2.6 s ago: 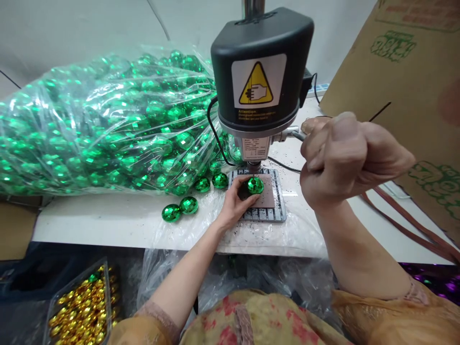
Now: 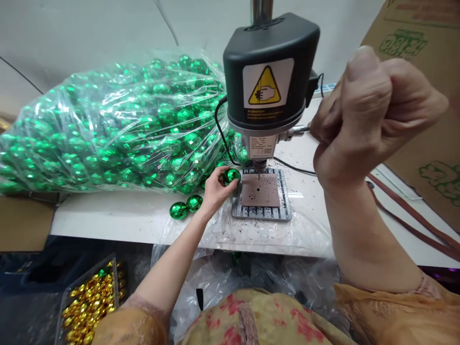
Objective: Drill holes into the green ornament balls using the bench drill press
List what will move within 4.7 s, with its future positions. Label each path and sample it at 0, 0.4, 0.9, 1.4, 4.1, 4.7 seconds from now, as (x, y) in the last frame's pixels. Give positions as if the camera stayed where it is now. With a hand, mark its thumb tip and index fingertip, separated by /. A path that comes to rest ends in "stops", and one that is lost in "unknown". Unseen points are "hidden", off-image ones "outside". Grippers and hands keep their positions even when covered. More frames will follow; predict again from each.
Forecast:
green ornament ball: (231, 176) (254, 182) (260, 184) (261, 185) hidden hidden
green ornament ball: (178, 210) (178, 210) (178, 210) (178, 210) (204, 207) (234, 197)
left hand: (236, 180)/(233, 169) (257, 185)/(250, 174) (266, 191)/(258, 176) (266, 192)/(258, 176) (212, 212)/(201, 196) (229, 189)/(230, 183)
right hand: (359, 54)/(333, 127) (366, 54)/(339, 126) (366, 57)/(341, 124) (345, 113)/(338, 166) (356, 64)/(327, 128) (351, 64)/(339, 136)

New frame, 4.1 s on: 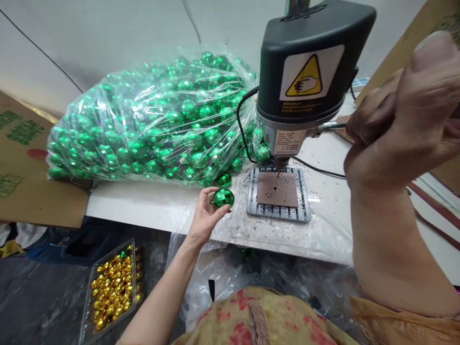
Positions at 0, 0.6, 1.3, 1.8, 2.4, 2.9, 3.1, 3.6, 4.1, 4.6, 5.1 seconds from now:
green ornament ball: (224, 198) (260, 190) (280, 171) (287, 173) (287, 178) (286, 178) (286, 178) (285, 178) (285, 178) (263, 268) hidden
drill press lever with red knob: (341, 126) (349, 123) (361, 117) (359, 117) (354, 118) (347, 126) (344, 128) (341, 132) (342, 128) stops
left hand: (229, 205)/(217, 189) (245, 185)/(246, 178) (271, 177)/(259, 166) (279, 185)/(269, 169) (284, 192)/(274, 174) (284, 191)/(274, 174) (284, 191)/(274, 174) (284, 191)/(274, 174) (284, 191)/(274, 174) (265, 283)/(270, 264) (216, 195)/(209, 188)
right hand: (415, 47)/(368, 121) (412, 46)/(382, 129) (438, 44)/(387, 129) (433, 38)/(390, 127) (407, 60)/(383, 133) (400, 110)/(370, 165) (385, 119)/(371, 170) (367, 147)/(374, 178) unknown

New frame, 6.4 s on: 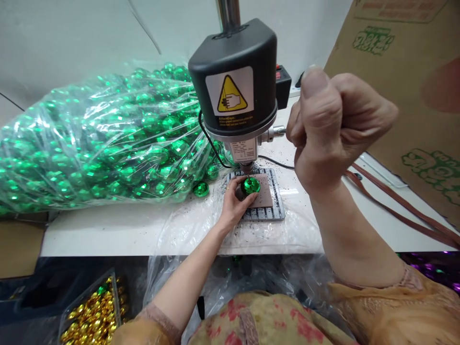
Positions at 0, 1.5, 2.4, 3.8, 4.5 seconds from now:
green ornament ball: (201, 189) (201, 189) (201, 189) (243, 183) (252, 186)
drill press lever with red knob: (285, 129) (283, 145) (275, 136) (287, 132) (285, 132)
left hand: (257, 193)/(248, 178) (258, 193)/(248, 178) (228, 260)/(238, 249) (246, 188)/(239, 174) (259, 193)/(249, 177)
right hand: (309, 74)/(309, 140) (291, 162)/(311, 187) (307, 63)/(300, 130) (314, 71)/(304, 137) (305, 97)/(304, 154)

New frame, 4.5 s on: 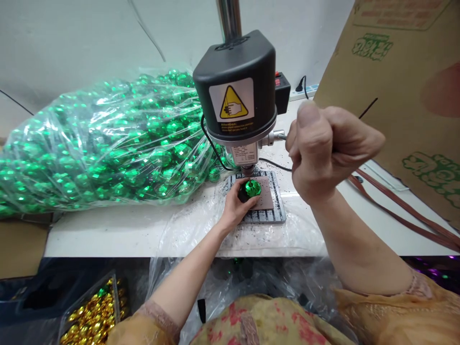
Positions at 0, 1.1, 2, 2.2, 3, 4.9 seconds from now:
green ornament ball: (253, 188) (252, 188) (251, 264) (245, 281) hidden hidden
drill press lever with red knob: (285, 137) (289, 145) (287, 134) (287, 134) (261, 130) hidden
pair of green ornament balls: hidden hidden hidden hidden (358, 5) (270, 104)
left hand: (260, 195)/(251, 179) (261, 195)/(251, 179) (254, 277)/(264, 264) (247, 299)/(260, 286) (220, 210)/(216, 200) unknown
right hand: (303, 105)/(303, 157) (299, 158)/(312, 180) (307, 76)/(308, 138) (308, 77)/(310, 140) (306, 31)/(298, 121) (267, 104)/(271, 101)

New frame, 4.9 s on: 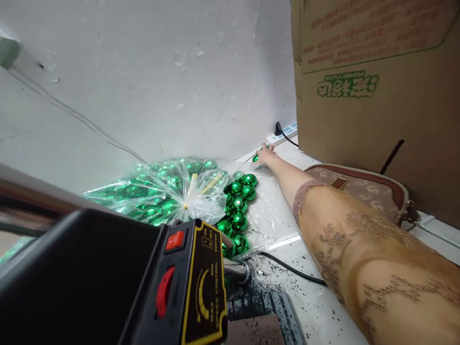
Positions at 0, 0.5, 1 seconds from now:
pair of green ornament balls: (258, 157) (261, 157) (284, 227)
right hand: (253, 159)/(258, 153) (254, 162)/(260, 155) (271, 243)/(280, 229)

